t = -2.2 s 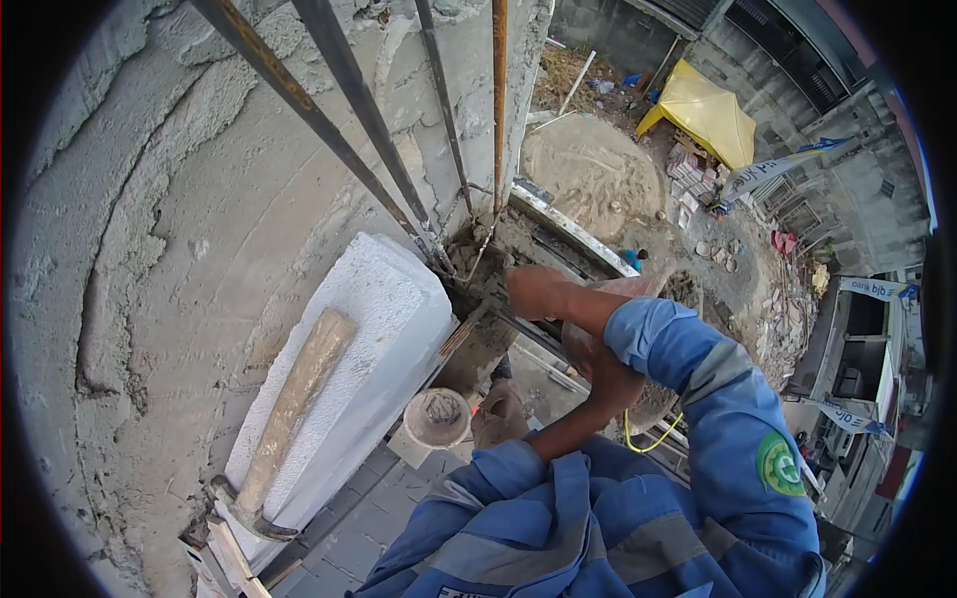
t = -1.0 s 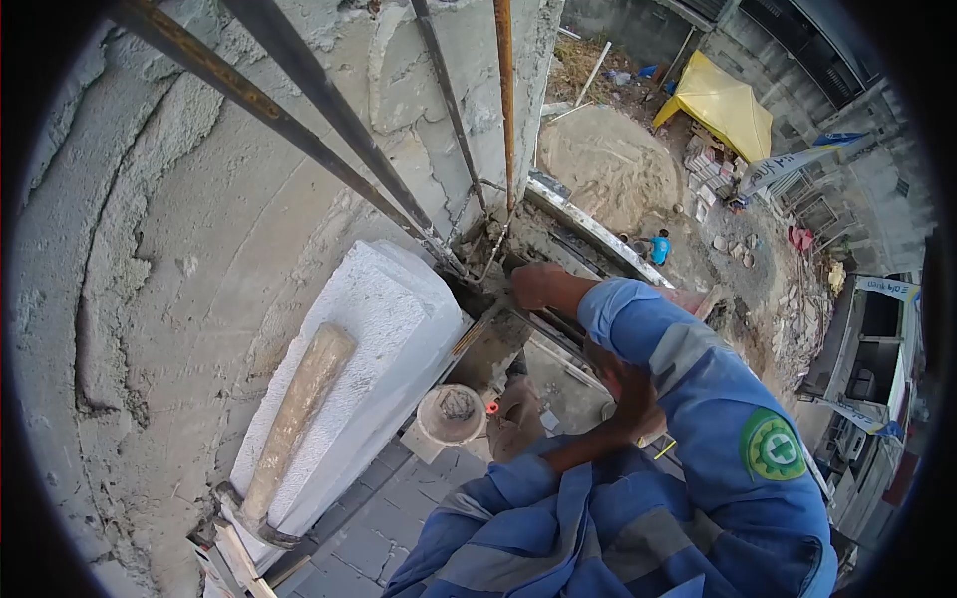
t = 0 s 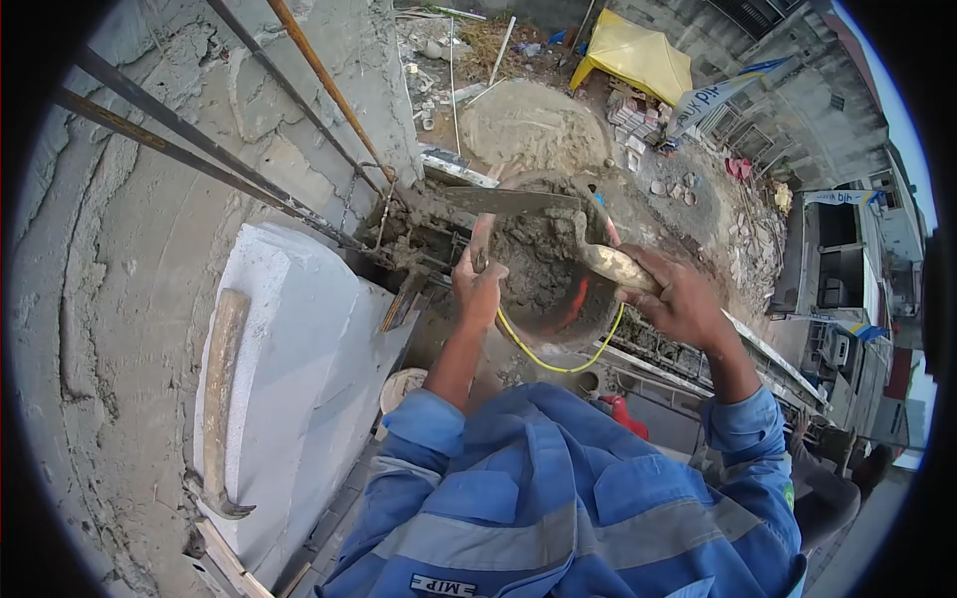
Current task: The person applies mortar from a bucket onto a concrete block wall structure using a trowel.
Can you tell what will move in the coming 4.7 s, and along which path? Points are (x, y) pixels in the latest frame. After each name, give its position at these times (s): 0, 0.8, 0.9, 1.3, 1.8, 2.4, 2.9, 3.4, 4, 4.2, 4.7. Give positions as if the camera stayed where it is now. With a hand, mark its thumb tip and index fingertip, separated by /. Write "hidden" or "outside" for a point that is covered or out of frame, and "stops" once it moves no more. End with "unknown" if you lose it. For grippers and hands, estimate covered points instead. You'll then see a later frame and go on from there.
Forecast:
mortar bucket with yellow handle: (544, 260) (594, 287) (589, 293) (570, 266) (556, 262) (608, 285) (628, 308) (604, 304) (562, 264) (570, 262) (618, 301)
trowel with wooden handle: (556, 212) (610, 318) (597, 324) (590, 293) (426, 262) (650, 292) (639, 303) (584, 338) (434, 258) (488, 222) (633, 277)
left hand: (505, 268)/(496, 239) (584, 309)/(586, 262) (579, 311)/(583, 264) (527, 268)/(521, 228) (512, 287)/(495, 264) (582, 287)/(586, 243) (591, 322)/(614, 282) (561, 306)/(569, 267) (511, 272)/(497, 244) (511, 273)/(501, 245) (589, 299)/(603, 256)
right hand: (623, 295)/(626, 258) (616, 342)/(619, 327) (610, 357)/(611, 348) (617, 351)/(609, 342) (432, 334)/(446, 286) (655, 343)/(664, 310) (635, 332)/(636, 332) (584, 380)/(579, 367) (447, 326)/(459, 279) (485, 309)/(493, 265) (629, 311)/(632, 307)

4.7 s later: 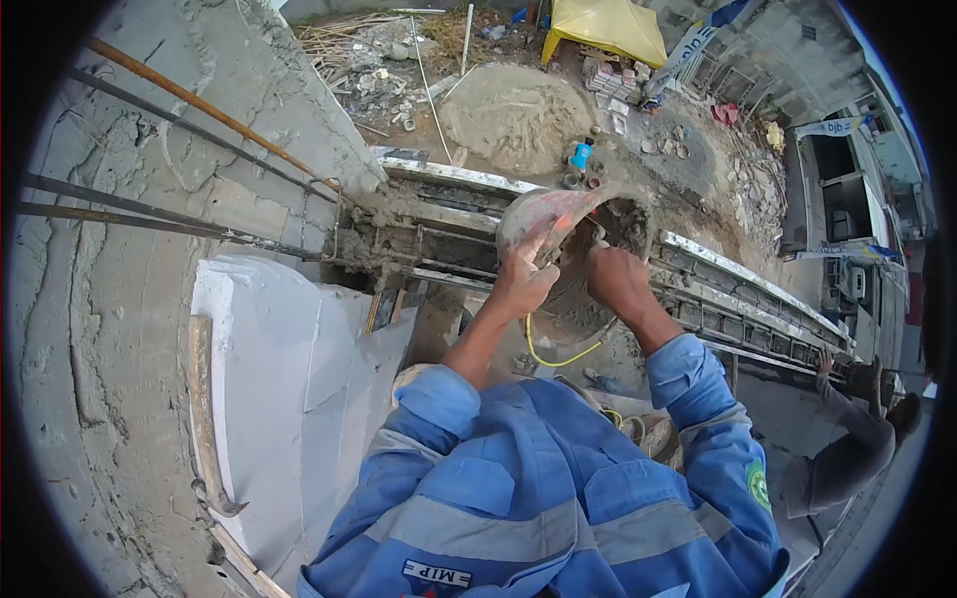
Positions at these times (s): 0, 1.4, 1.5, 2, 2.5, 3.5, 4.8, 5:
mortar bucket with yellow handle: (576, 262) (530, 229) (514, 232) (564, 246) (582, 279) (589, 288) (594, 259) (531, 230)
trowel with wooden handle: (597, 235) (438, 257) (387, 261) (604, 243) (582, 270) (594, 251) (552, 297) (538, 287)
left hand: (544, 265)/(551, 218) (469, 267)/(458, 248) (470, 270)/(458, 249) (524, 255)/(521, 218) (538, 277)/(548, 244) (550, 273)/(556, 243) (533, 310)/(536, 256) (476, 287)/(445, 246)
right hand: (598, 271)/(602, 266) (458, 323)/(457, 295) (406, 318)/(413, 286) (604, 292)/(611, 266) (600, 301)/(600, 300) (596, 287)/(594, 279) (557, 352)/(547, 331) (556, 357)/(541, 332)

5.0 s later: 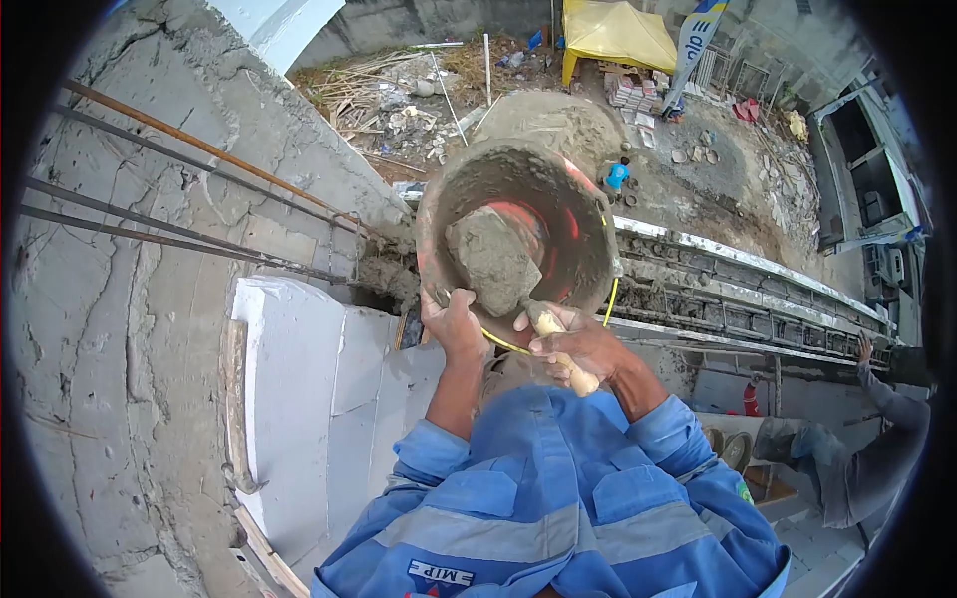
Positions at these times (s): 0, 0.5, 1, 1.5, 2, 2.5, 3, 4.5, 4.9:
mortar bucket with yellow handle: (516, 239) (525, 271) (519, 268) (570, 279) (584, 281) (516, 257) (527, 285) hidden hidden
trowel with wooden handle: (516, 287) (401, 264) (523, 230) (548, 282) (578, 297) (601, 233) (663, 261) (409, 290) (411, 283)
left hand: (470, 294)/(442, 261) (481, 302)/(467, 281) (483, 291)/(472, 269) (520, 286)/(524, 254) (549, 303)/(557, 259) (471, 290)/(457, 267) (473, 301)/(471, 278) (260, 267)/(191, 263) (268, 273)/(199, 264)
right hand: (535, 350)/(524, 329) (404, 319)/(413, 284) (554, 304)/(563, 266) (560, 321)/(564, 315) (576, 343)/(578, 335) (527, 313)/(537, 284) (611, 308)/(624, 298) (418, 299)/(422, 290) (423, 284)/(428, 281)

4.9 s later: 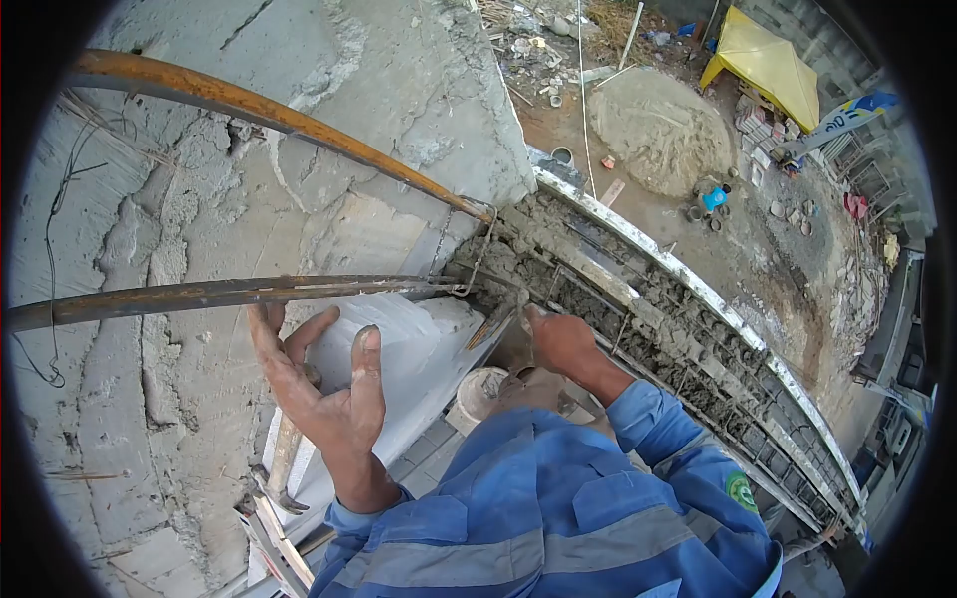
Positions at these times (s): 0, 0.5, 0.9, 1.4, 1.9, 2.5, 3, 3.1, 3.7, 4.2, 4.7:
trowel with wooden handle: (519, 302) (544, 293) (527, 298) (667, 369) (693, 394) (709, 397) (711, 401) stops
long wooden stick: (284, 546) (284, 546) (284, 546) (284, 546) (284, 546) outside outside outside (275, 473) (818, 594) outside
left hand: (372, 337)/(255, 303) (376, 330)/(262, 299) (364, 331)/(256, 306) (301, 473)/(263, 459) (301, 525)/(262, 516) outside outside outside (582, 525)/(587, 509) (696, 419)/(712, 404) (606, 501)/(623, 481)
right hand: (538, 323)/(541, 315) (550, 325)/(549, 310) (542, 330)/(538, 300) (664, 396)/(681, 368) (692, 433)/(706, 412) (704, 432)/(721, 418) (702, 436)/(723, 424) (702, 438)/(726, 423) (807, 462)/(814, 441) unknown

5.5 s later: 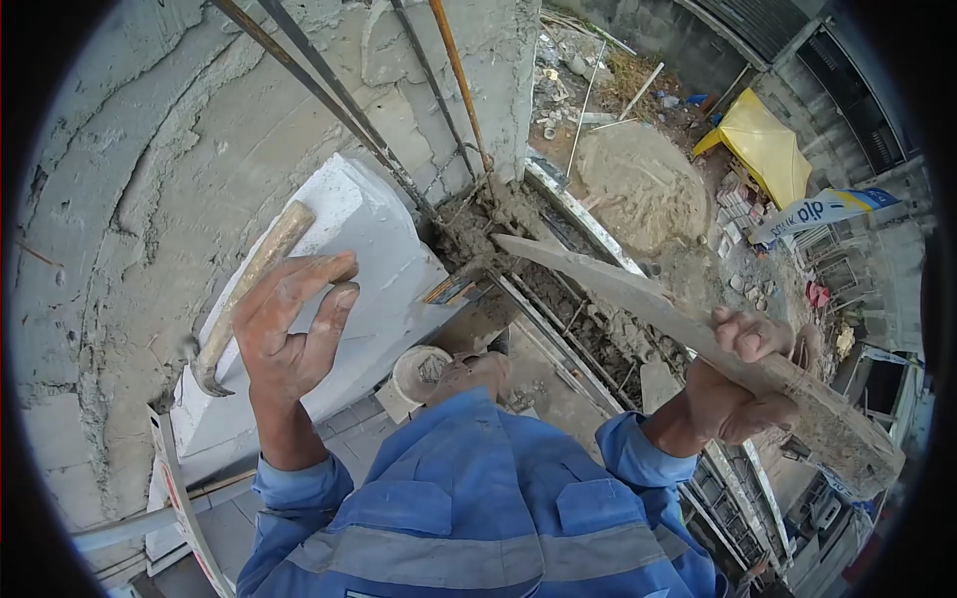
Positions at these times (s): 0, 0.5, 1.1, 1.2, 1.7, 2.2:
long wooden stick: (703, 338) (699, 366) (707, 388) (710, 384) (706, 386) (705, 348)
left hand: (356, 292)/(351, 265) (358, 267)/(359, 241) (372, 241)/(367, 230) (371, 238)/(366, 229) (368, 240)/(361, 231) (362, 236)/(355, 226)
right hand: (768, 433)/(795, 320) (795, 503)/(821, 440) (805, 520)/(814, 458) (804, 524)/(812, 466) (799, 532)/(815, 471) (831, 470)/(836, 396)

